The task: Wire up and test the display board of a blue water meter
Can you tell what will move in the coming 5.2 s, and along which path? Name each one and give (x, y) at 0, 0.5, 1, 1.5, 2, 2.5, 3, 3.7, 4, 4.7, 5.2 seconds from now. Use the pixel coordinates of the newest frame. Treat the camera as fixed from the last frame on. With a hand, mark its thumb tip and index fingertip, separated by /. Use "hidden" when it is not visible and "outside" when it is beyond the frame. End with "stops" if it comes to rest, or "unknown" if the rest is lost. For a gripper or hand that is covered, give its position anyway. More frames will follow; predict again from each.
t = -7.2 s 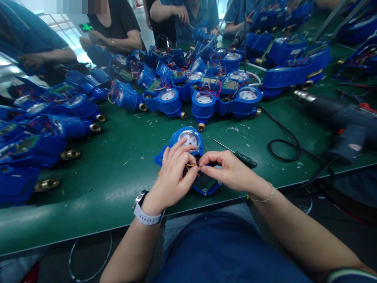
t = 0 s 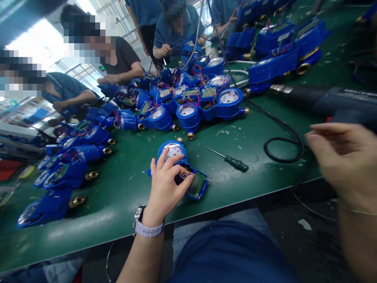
left hand: (190, 174)/(188, 177) (184, 174)/(185, 178) (181, 174)/(184, 176) (181, 175)/(184, 176) (181, 176)/(183, 177) (181, 177)/(183, 177) (181, 176)/(183, 177) (181, 175)/(184, 176) (181, 175)/(183, 176) stops
right hand: (307, 135)/(312, 124) (190, 175)/(184, 166) (192, 177)/(190, 180) (188, 177)/(187, 180) (187, 178)/(185, 180) (188, 179)/(186, 181) (188, 178)/(187, 181) (187, 177)/(186, 181) (193, 179)/(192, 181) (193, 177)/(191, 178) (189, 176)/(190, 179)

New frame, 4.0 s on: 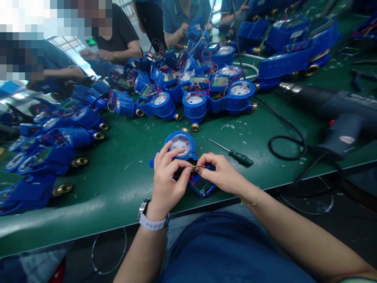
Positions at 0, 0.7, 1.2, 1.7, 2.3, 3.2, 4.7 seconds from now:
left hand: (188, 166)/(191, 167) (190, 165)/(191, 168) (190, 163)/(193, 167) (188, 164)/(191, 167) (193, 165)/(193, 168) (191, 165)/(192, 169) (191, 173)/(191, 177)

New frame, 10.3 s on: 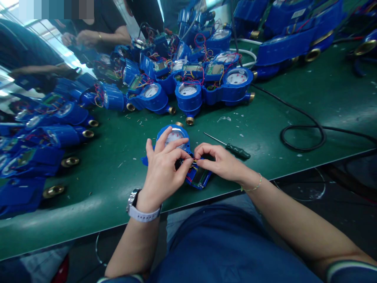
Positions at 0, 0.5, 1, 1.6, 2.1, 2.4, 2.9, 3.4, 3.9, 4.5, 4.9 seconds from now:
left hand: (190, 158)/(189, 163) (189, 157)/(190, 163) (189, 158)/(190, 163) (189, 157)/(189, 162) (188, 160)/(189, 165) (189, 159)/(189, 165) (189, 159)/(189, 165) (189, 158)/(189, 163) (189, 159)/(190, 161) (187, 163)/(188, 166) (189, 166)/(188, 169)

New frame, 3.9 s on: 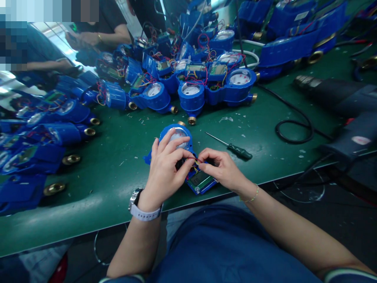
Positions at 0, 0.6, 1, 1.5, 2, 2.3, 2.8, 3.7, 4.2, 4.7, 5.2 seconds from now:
green LCD display board in blue tray: (201, 180) (201, 180) (201, 180) (201, 180) (201, 180) (201, 180) (201, 180) (198, 177) (206, 176) (209, 172) (208, 173)
bundle of thin coloured wires: (196, 163) (195, 163) (192, 164) (193, 163) (191, 163) (192, 163) (192, 164) (189, 165) (187, 168) (190, 165) (192, 161)
left hand: (191, 158)/(192, 160) (189, 162)/(191, 166) (191, 166)/(190, 168) (187, 163)/(189, 164) (185, 163)/(189, 165) (185, 164)/(189, 164) (186, 164)/(189, 166) (186, 159)/(182, 171) (177, 159)/(176, 163) (144, 155)/(152, 174) (193, 163)/(188, 167)
right hand: (199, 165)/(198, 166) (199, 167)/(199, 169) (195, 166)/(195, 168) (196, 166)/(197, 169) (191, 166)/(194, 171) (193, 167)/(192, 171) (192, 166)/(193, 170) (200, 180)/(198, 162) (210, 169)/(204, 160) (213, 166)/(209, 157) (211, 168)/(207, 157)

